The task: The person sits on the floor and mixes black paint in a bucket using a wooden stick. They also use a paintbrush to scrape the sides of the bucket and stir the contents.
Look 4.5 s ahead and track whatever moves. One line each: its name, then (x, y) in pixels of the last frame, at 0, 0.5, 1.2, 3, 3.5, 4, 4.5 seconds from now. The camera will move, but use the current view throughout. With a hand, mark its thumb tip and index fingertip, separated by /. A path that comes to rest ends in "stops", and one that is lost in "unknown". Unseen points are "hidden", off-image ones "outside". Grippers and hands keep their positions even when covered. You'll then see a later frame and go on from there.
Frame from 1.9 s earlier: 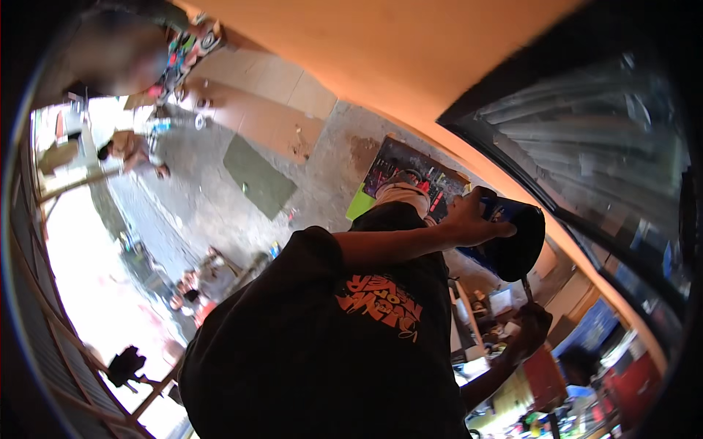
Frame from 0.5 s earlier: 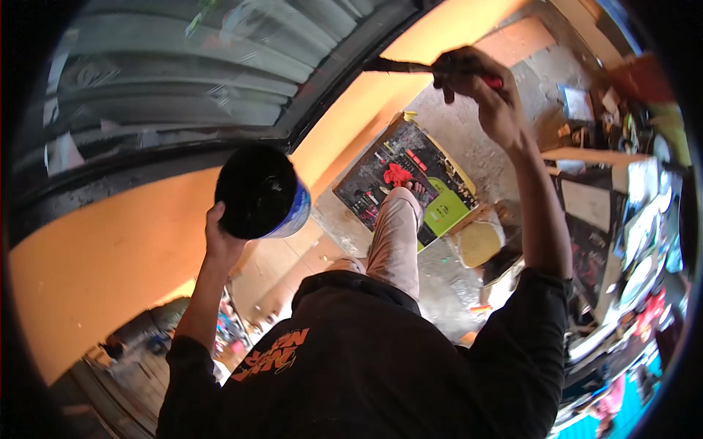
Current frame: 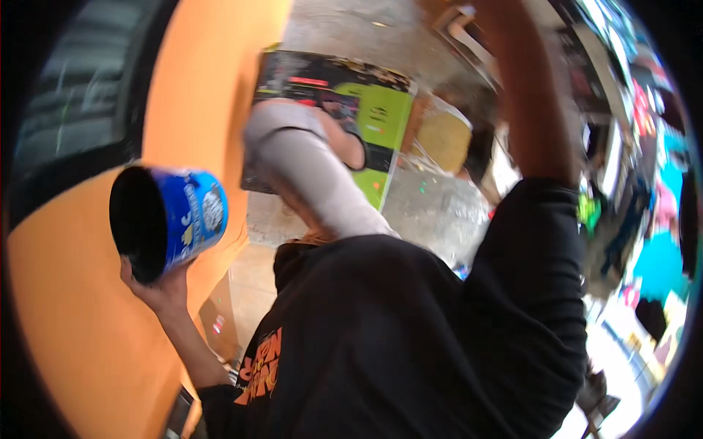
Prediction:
blue can of black paint: (168, 219) (186, 233) (282, 239) (482, 213) (491, 219) stops
paintbrush with red handle: (123, 24) (251, 321) (340, 324) (492, 233) (498, 228) (485, 220) (488, 217)
left hand: (121, 264)/(135, 230) (150, 259)/(165, 227) (245, 261)/(256, 230) (478, 211)/(473, 203) (499, 229)/(497, 232) (485, 222)/(482, 225) (486, 219)/(484, 222)

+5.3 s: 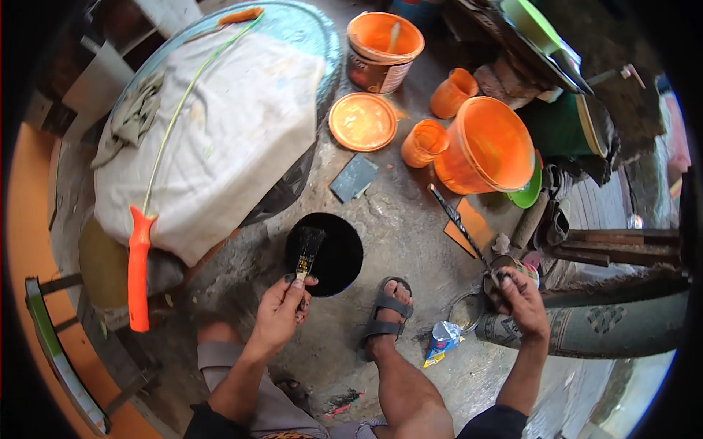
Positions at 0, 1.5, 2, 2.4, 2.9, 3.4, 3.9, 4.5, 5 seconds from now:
paintbrush with red handle: (303, 267) (314, 289) (344, 303) (348, 307) (347, 306) (341, 308) (342, 301) (349, 306) (341, 297)
long wooden stirring stick: (483, 261) (411, 302) (414, 313) (417, 309) (418, 280) (424, 312) (419, 289) (419, 303) (418, 282)
left hand: (301, 282)/(315, 284) (310, 305)/(320, 305) (342, 319)/(345, 329) (347, 322)/(347, 333) (339, 321)/(342, 327) (341, 323)/(340, 318) (341, 316)/(349, 329) (344, 316)/(349, 336) (341, 315)/(340, 326)
right hand: (505, 277)/(497, 278) (422, 321)/(417, 302) (429, 329)/(415, 312) (427, 322)/(399, 303) (434, 305)/(408, 281) (428, 320)/(401, 300) (432, 314)/(409, 289) (427, 314)/(397, 291) (428, 305)/(402, 279)

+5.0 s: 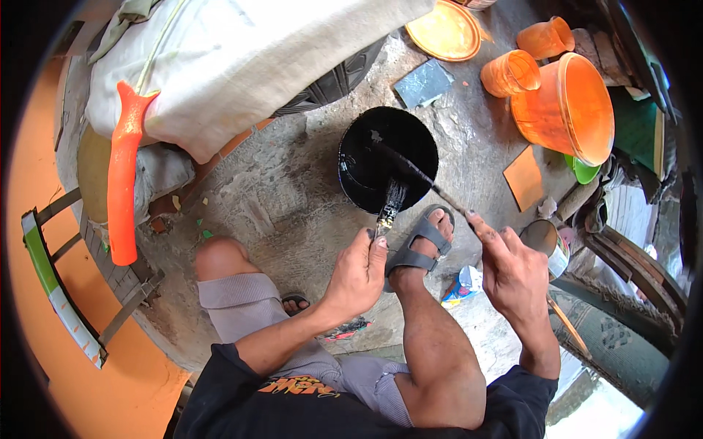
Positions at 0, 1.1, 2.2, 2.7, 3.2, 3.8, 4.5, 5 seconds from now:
paintbrush with red handle: (386, 218) (334, 207) (346, 194) (358, 203) (346, 193) (327, 215) (330, 224) (330, 234)
long wooden stirring stick: (475, 222) (468, 242) (478, 232) (475, 259) (465, 242) (449, 254) (418, 248) (421, 249)
left hand: (383, 241)/(377, 254) (320, 225)/(313, 218) (332, 218)/(326, 211) (336, 227)/(335, 217) (324, 216)/(324, 219) (311, 235)/(312, 234) (321, 242)/(321, 238) (319, 257)/(317, 249)
right hand: (485, 253)/(469, 216) (484, 266)/(469, 231) (478, 267)/(472, 221) (470, 275)/(454, 229) (463, 272)/(461, 223) (450, 277)/(446, 241) (422, 263)/(411, 239) (422, 260)/(412, 239)

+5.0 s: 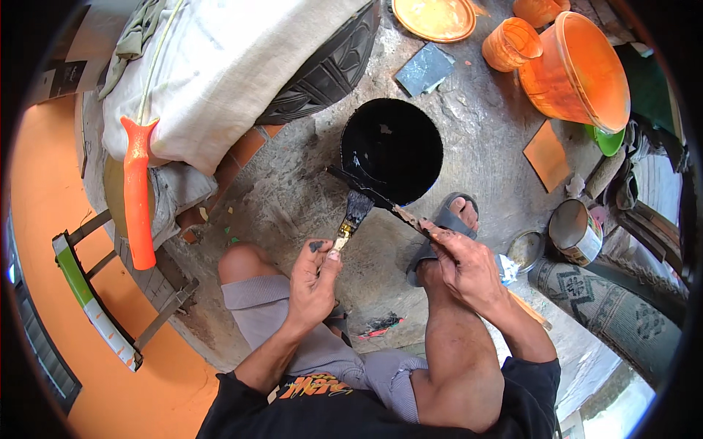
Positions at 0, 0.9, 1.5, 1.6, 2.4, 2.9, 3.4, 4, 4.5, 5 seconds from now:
blue can of black paint: (391, 151) (391, 151) (391, 151) (391, 151) (391, 151) (383, 161) (391, 158) (441, 187) (460, 195) (457, 193)
paintbrush with red handle: (346, 230) (347, 210) (343, 225) (342, 225) (322, 186) (322, 167) (325, 164) (388, 174) (400, 182) (402, 175)
long wooden stirring stick: (439, 239) (450, 248) (451, 255) (453, 254) (559, 180) (530, 170) (527, 105) (567, 224) (578, 266) (559, 307)
left hand: (336, 254)/(334, 246) (338, 237)/(334, 224) (336, 250)/(333, 239) (333, 253)/(329, 242) (370, 215)/(344, 199) (401, 213)/(337, 154) (405, 202)/(349, 144) (434, 225)/(399, 155) (441, 227)/(410, 159) (441, 228)/(410, 155)
right hand: (442, 251)/(430, 230) (453, 263)/(447, 238) (453, 267)/(446, 241) (456, 265)/(449, 240) (531, 177)/(523, 153) (547, 201)/(550, 174) (494, 117)/(471, 104) (531, 191)/(521, 215) (557, 218)/(541, 236) (506, 234)/(501, 250)

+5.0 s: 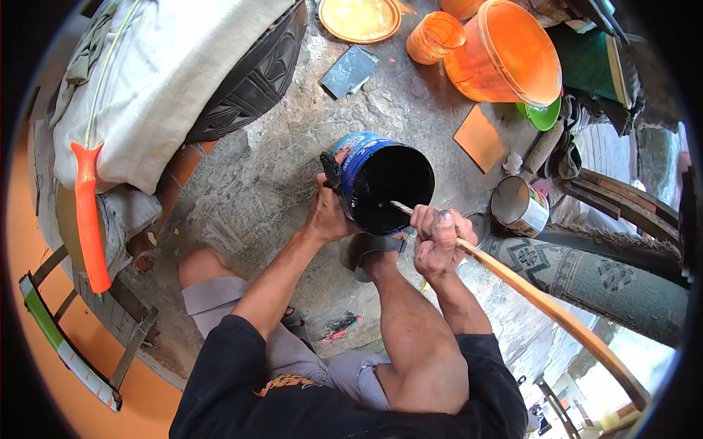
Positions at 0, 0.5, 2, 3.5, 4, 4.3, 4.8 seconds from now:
blue can of black paint: (384, 183) (379, 184) (385, 186) (368, 192) (370, 193) stops
paintbrush with red handle: (333, 176) (323, 174) (314, 176) (298, 185) stops
long wooden stirring stick: (507, 274) (514, 211) (515, 243) (494, 265) (501, 268) (489, 271) (500, 270)
left hand: (378, 222)/(337, 155) (376, 223)/(338, 152) (380, 225)/(331, 158) (360, 220)/(316, 168) (355, 226)/(313, 176) (360, 226)/(319, 174) (362, 229)/(318, 169)
right hand: (438, 214)/(437, 231) (449, 170)/(439, 193) (468, 197)/(458, 212) (446, 208)/(436, 225) (458, 230)/(447, 246) (454, 231)/(440, 242) (464, 236)/(452, 249)

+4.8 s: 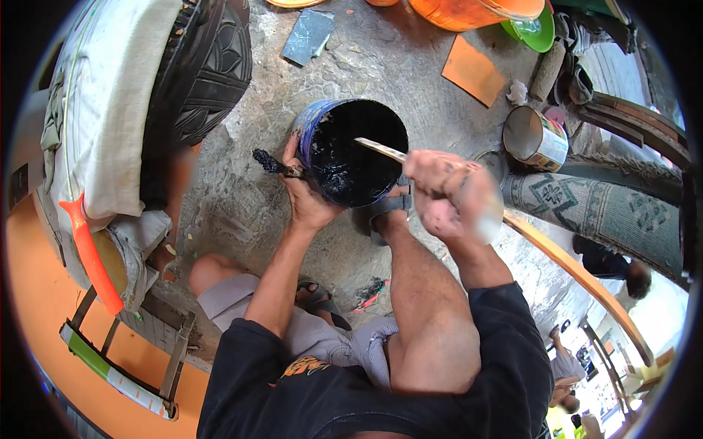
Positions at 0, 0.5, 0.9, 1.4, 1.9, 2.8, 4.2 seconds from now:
paintbrush with red handle: (279, 167) (290, 162) (296, 161) (293, 162) (293, 162) (277, 161) (298, 152)
long wooden stirring stick: (511, 219) (517, 234) (509, 251) (516, 245) (519, 234) (523, 224) (525, 236)
left hand: (361, 192)/(297, 142) (367, 187)/(302, 135) (367, 185)/(302, 133) (370, 187)/(305, 131) (366, 184)/(302, 134) (360, 188)/(300, 136) (374, 184)/(308, 128)
right hand: (456, 184)/(451, 200) (456, 177)/(451, 193) (456, 215)/(451, 226) (457, 178)/(454, 196) (443, 185)/(446, 202) (457, 183)/(455, 201) (429, 185)/(433, 201)

